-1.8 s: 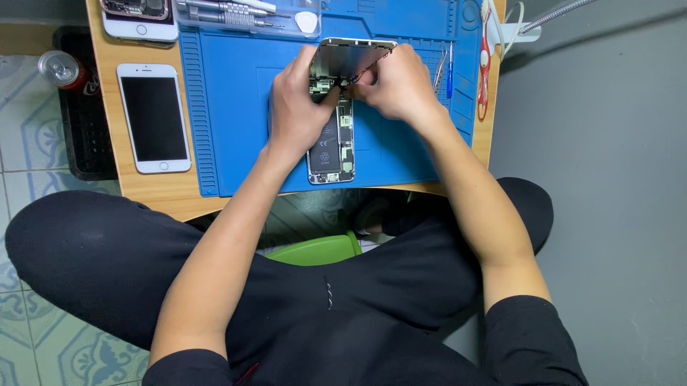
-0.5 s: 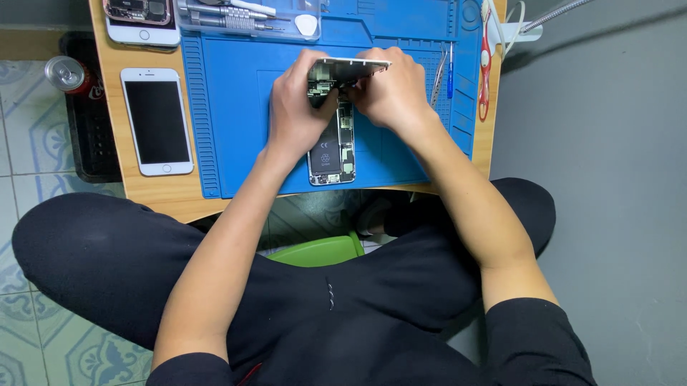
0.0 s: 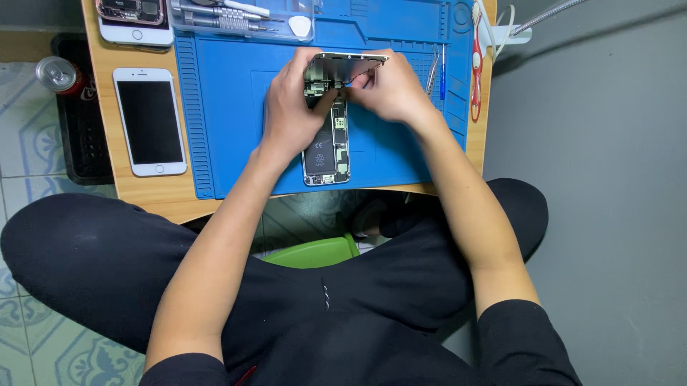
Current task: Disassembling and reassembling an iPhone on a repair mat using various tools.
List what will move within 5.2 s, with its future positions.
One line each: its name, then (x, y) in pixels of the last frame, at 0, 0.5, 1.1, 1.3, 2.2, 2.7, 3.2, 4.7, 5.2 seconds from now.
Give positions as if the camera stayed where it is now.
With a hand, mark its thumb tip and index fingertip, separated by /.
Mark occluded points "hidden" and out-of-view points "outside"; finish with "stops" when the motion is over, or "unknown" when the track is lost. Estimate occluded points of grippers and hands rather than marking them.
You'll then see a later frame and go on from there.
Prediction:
white iPhone display assembly: (343, 66) (344, 65) (344, 69) (343, 70) (342, 91) (343, 86) (346, 86) (343, 89) (347, 79)
left hand: (329, 97)/(323, 61) (329, 95)/(321, 60) (325, 92)/(321, 66) (327, 93)/(323, 69) (322, 98)/(332, 75) (328, 93)/(330, 63) (330, 96)/(330, 60) (331, 100)/(329, 62) (334, 96)/(325, 57)
right hand: (354, 94)/(357, 93) (354, 93)/(353, 92) (354, 96)/(355, 91) (343, 94)/(347, 83) (353, 93)/(344, 83) (350, 96)/(343, 83) (347, 97)/(346, 82) (354, 99)/(344, 88) (352, 91)/(350, 93)

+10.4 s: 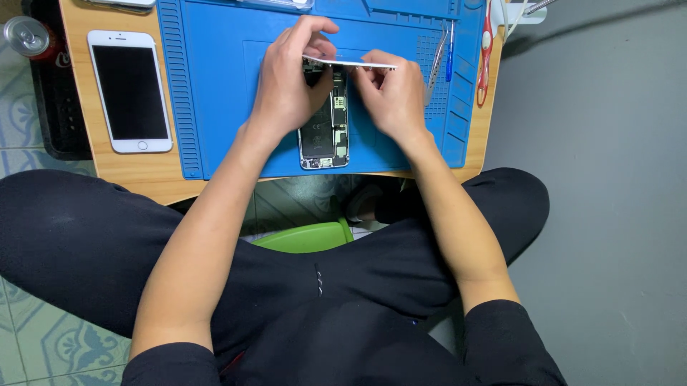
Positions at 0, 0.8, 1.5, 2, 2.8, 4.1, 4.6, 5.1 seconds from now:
right hand: (361, 68)/(358, 77) (360, 75)/(357, 74) (353, 66)/(354, 69) (358, 67)/(355, 73) (360, 81)/(345, 30) (346, 82)/(346, 45) (347, 81)/(348, 52) (346, 78)/(347, 55)

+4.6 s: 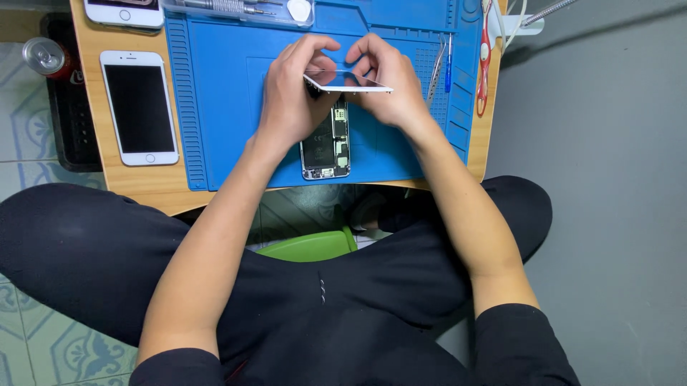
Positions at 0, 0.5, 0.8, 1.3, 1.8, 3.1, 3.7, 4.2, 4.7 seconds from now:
left hand: (336, 91)/(334, 50) (330, 84)/(335, 52) (327, 85)/(335, 52) (330, 83)/(335, 52) (330, 85)/(336, 51) (329, 90)/(334, 50) (321, 92)/(330, 50) (324, 89)/(332, 54) (325, 86)/(334, 52)
right hand: (349, 93)/(350, 65) (348, 90)/(348, 69) (347, 82)/(347, 73) (348, 94)/(345, 73) (352, 91)/(345, 74) (343, 94)/(340, 80) (351, 88)/(345, 76) (343, 82)/(340, 78) (349, 80)/(348, 78)

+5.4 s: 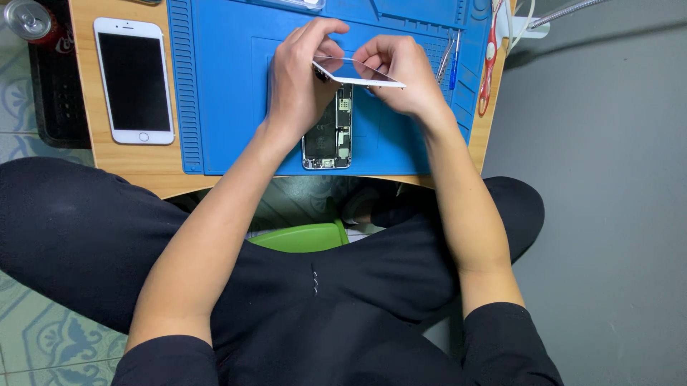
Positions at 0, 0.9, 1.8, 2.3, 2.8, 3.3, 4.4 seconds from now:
metal tweezers: (444, 62) (444, 62) (444, 62) (441, 84) (434, 96) (432, 85) (404, 79)
right hand: (365, 78)/(355, 66) (364, 79)/(358, 68) (376, 71)/(375, 58) (441, 57)/(444, 67) (442, 75)/(419, 65) (397, 80)/(393, 78) (378, 82)/(374, 80)

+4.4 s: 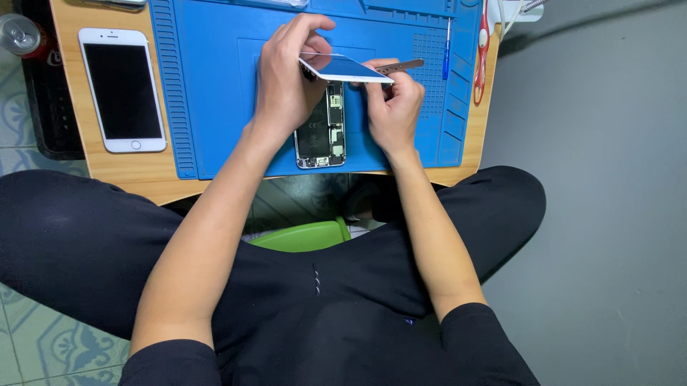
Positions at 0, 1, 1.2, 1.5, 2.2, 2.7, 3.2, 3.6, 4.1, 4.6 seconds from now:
metal tweezers: (390, 69) (375, 80) (375, 80) (374, 81) (376, 80) (374, 81) (378, 82) (376, 82) (373, 85) (441, 65)
right hand: (367, 74)/(363, 73) (362, 82)/(359, 69) (362, 82)/(358, 70) (361, 83)/(357, 70) (361, 81)/(358, 72) (361, 82)/(357, 73) (364, 80)/(360, 71) (363, 83)/(360, 74) (359, 83)/(353, 69) (421, 52)/(416, 52)

